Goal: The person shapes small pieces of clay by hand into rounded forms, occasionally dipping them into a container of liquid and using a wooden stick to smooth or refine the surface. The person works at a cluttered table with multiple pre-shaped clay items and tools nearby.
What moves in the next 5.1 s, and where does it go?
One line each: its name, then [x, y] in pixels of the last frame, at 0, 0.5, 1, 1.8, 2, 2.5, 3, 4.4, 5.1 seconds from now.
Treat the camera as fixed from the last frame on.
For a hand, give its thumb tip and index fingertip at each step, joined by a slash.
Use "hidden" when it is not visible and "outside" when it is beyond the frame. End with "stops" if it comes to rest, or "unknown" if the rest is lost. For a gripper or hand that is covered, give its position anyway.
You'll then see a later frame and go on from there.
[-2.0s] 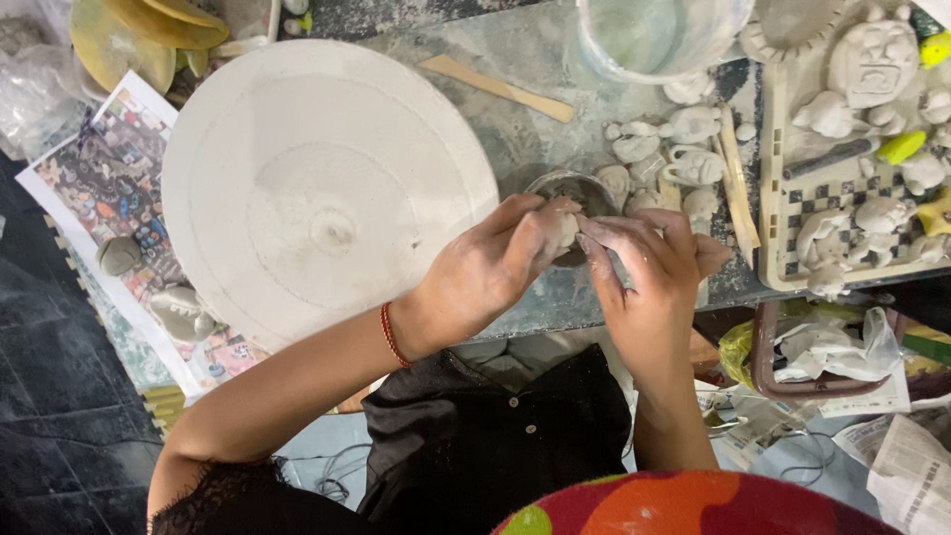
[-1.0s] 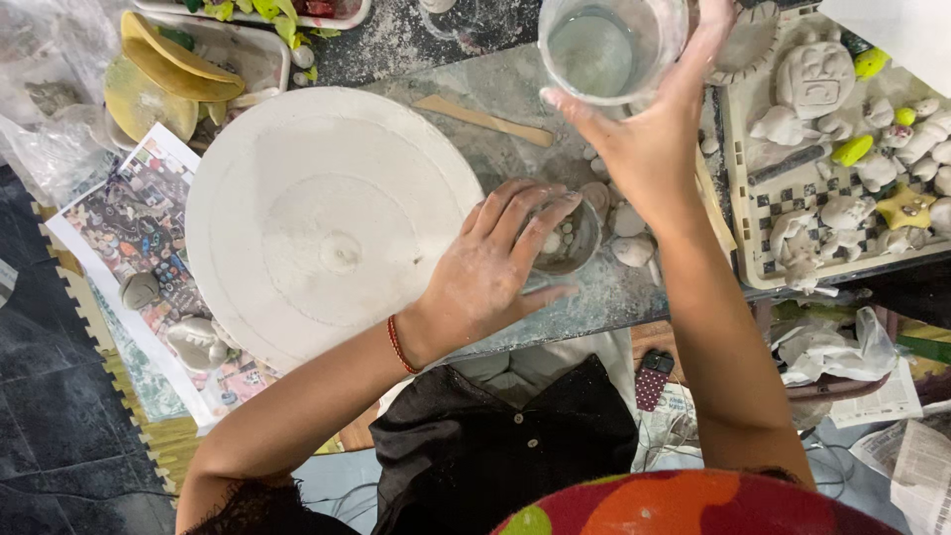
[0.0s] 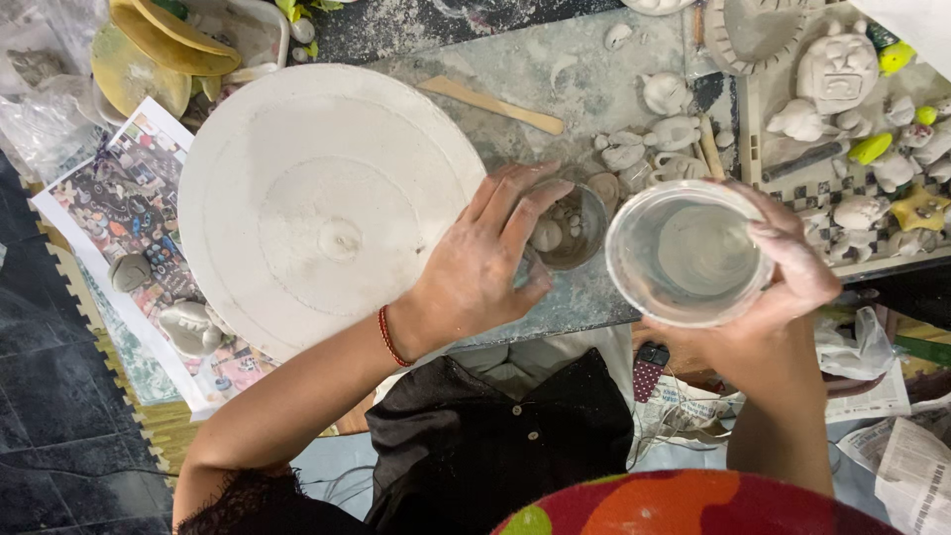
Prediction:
clear plastic water tub: [688, 254] [636, 254] [633, 253] [658, 249] [654, 248] [631, 254] [665, 247] [654, 37] [654, 37]
left hand: [545, 276]/[563, 186] [554, 286]/[567, 178] [558, 284]/[567, 181] [559, 284]/[567, 180] [558, 286]/[566, 180] [559, 286]/[567, 182] [560, 284]/[568, 180] [573, 300]/[566, 188] [567, 294]/[593, 194]
right hand: [628, 304]/[770, 236] [611, 308]/[668, 234] [608, 319]/[654, 230] [622, 278]/[715, 226] [621, 277]/[710, 229] [607, 286]/[677, 231] [626, 284]/[742, 213] [632, 206]/[628, 174] [687, 247]/[712, 238]

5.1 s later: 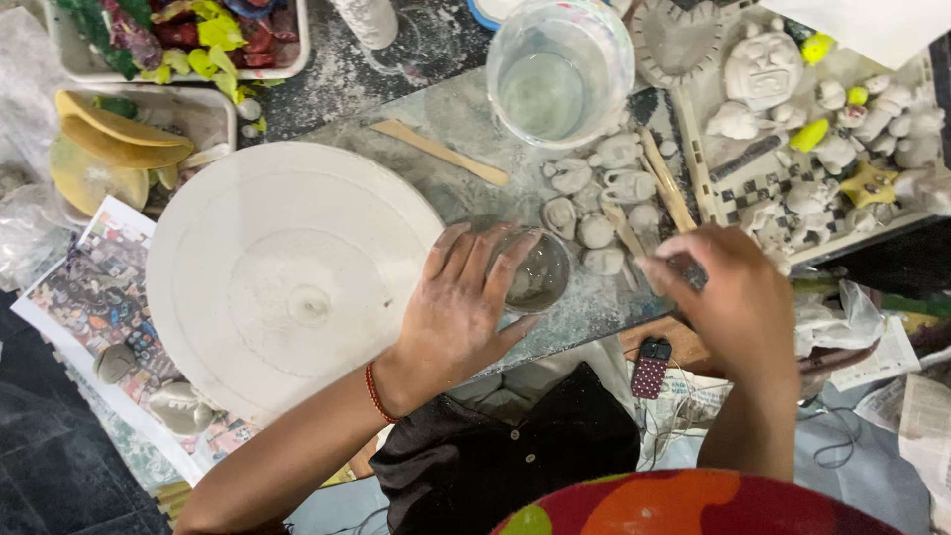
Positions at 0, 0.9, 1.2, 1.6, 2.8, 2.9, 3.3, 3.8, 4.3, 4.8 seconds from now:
wooden modelling stick: [667, 181] [667, 188] [670, 197] [673, 192] [568, 265] [571, 266] [556, 286] [563, 277] [562, 276] [574, 290]
left hand: [531, 322]/[529, 230] [533, 321]/[525, 230] [535, 324]/[530, 231] [535, 326]/[531, 231] [526, 332]/[509, 224] stops
right hand: [635, 258]/[657, 245] [684, 256]/[703, 245] [690, 248]/[708, 235] [696, 234]/[717, 226] [555, 280]/[575, 259] [571, 283]/[588, 264] [580, 304]/[557, 292] [576, 307]/[581, 289] [580, 297]/[558, 277] [556, 287]/[573, 281]

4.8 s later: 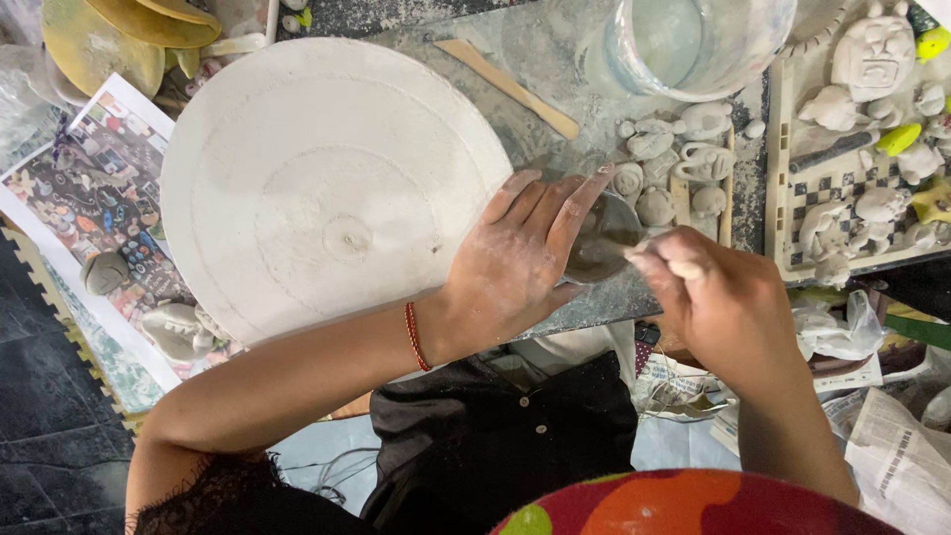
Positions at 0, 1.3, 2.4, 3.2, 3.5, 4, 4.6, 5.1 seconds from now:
wooden modelling stick: [654, 257] [642, 282] [629, 264] [662, 276] [642, 283] [646, 271] [637, 274] [635, 266]
right hand: [632, 250]/[651, 248] [652, 279]/[641, 276] [603, 271]/[614, 247] [652, 300]/[664, 276] [623, 313]/[638, 281] [628, 281]/[642, 259] [625, 271]/[636, 255] [612, 260]/[624, 244]

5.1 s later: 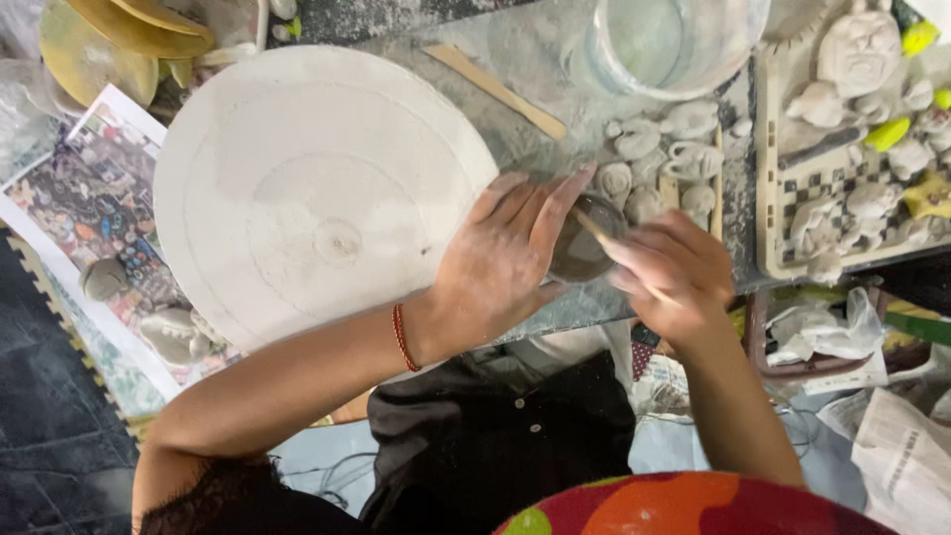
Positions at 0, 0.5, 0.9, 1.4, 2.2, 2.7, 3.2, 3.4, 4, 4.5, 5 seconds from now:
wooden modelling stick: [626, 259] [644, 257] [630, 284] [650, 267] [666, 282] [634, 263] [640, 295] [653, 288] [679, 290] [665, 277] [654, 256]
right hand: [603, 252]/[613, 236] [661, 240]/[650, 249] [611, 307]/[624, 281] [654, 280]/[653, 261] [663, 277]/[659, 266] [619, 276]/[631, 262] [645, 306]/[647, 291] [666, 294]/[661, 287] [680, 286]/[675, 276] [673, 279]/[678, 271] [662, 255]/[669, 255]

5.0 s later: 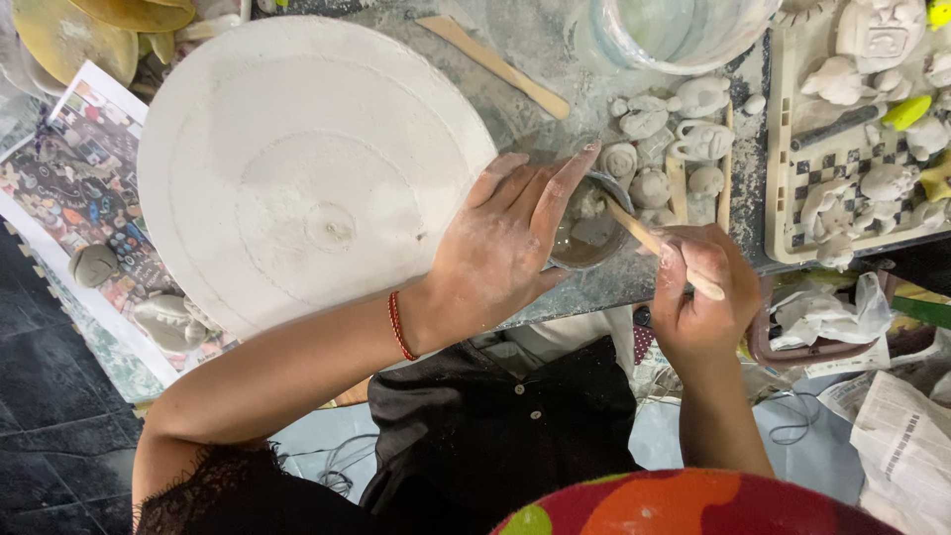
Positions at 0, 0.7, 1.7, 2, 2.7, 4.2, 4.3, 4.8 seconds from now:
wooden modelling stick: [661, 248] [618, 283] [677, 215] stops
small rounded clay ball: [704, 181] [704, 181] [704, 181] [704, 181] [704, 181] [603, 236] [590, 234] [594, 236]
left hand: [571, 283]/[581, 145] [568, 287]/[579, 145] [582, 252]/[607, 138] [589, 239]/[613, 146] [588, 223]/[615, 156] [587, 268]/[618, 213] [580, 263]/[614, 209] [597, 280]/[612, 215]
right hand: [670, 247]/[677, 246] [615, 284]/[623, 271] [734, 175]/[767, 132] [699, 159]/[749, 126] [737, 144]/[786, 114] [598, 259]/[635, 233] [590, 254]/[621, 233] [618, 247]/[618, 225]

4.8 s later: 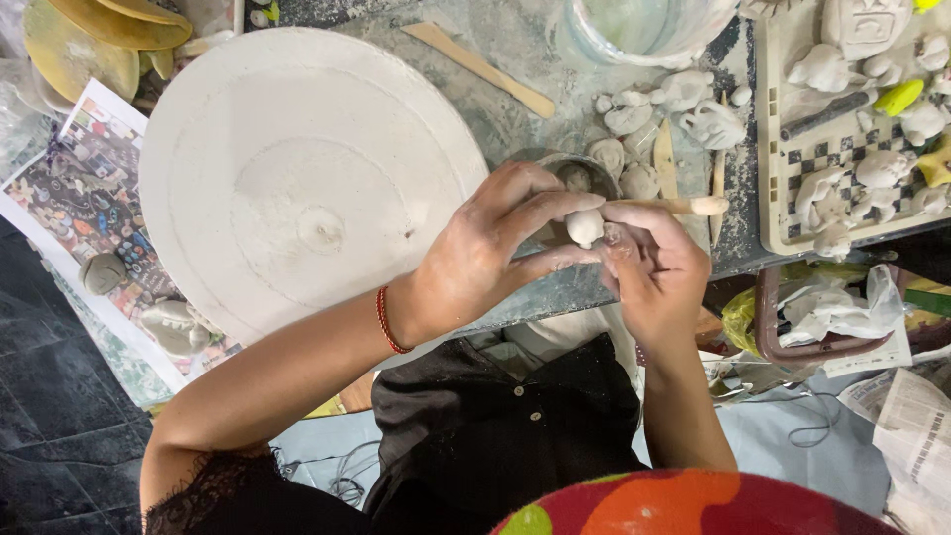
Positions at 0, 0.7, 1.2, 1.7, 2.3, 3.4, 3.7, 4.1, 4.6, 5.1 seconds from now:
small rounded clay ball: [585, 226] [573, 221] [569, 217] [567, 220] [570, 222] [567, 224] [568, 223] [576, 228] [572, 230] [560, 212]
left hand: [584, 264]/[593, 198] [564, 246]/[590, 189] [561, 236]/[592, 183] [555, 242]/[586, 178] [563, 242]/[586, 200] [561, 246]/[588, 192] [561, 245]/[590, 188] [561, 248]/[590, 201] [563, 257]/[595, 194] [558, 233]/[568, 191]
right hand: [608, 234]/[607, 212] [579, 242]/[599, 209] [590, 229]/[599, 211] [580, 229]/[591, 210] [581, 239]/[603, 202] [585, 230]/[585, 215] [584, 232]/[589, 214] [615, 233]/[612, 214] [592, 233]/[598, 224] [595, 228]/[594, 209]

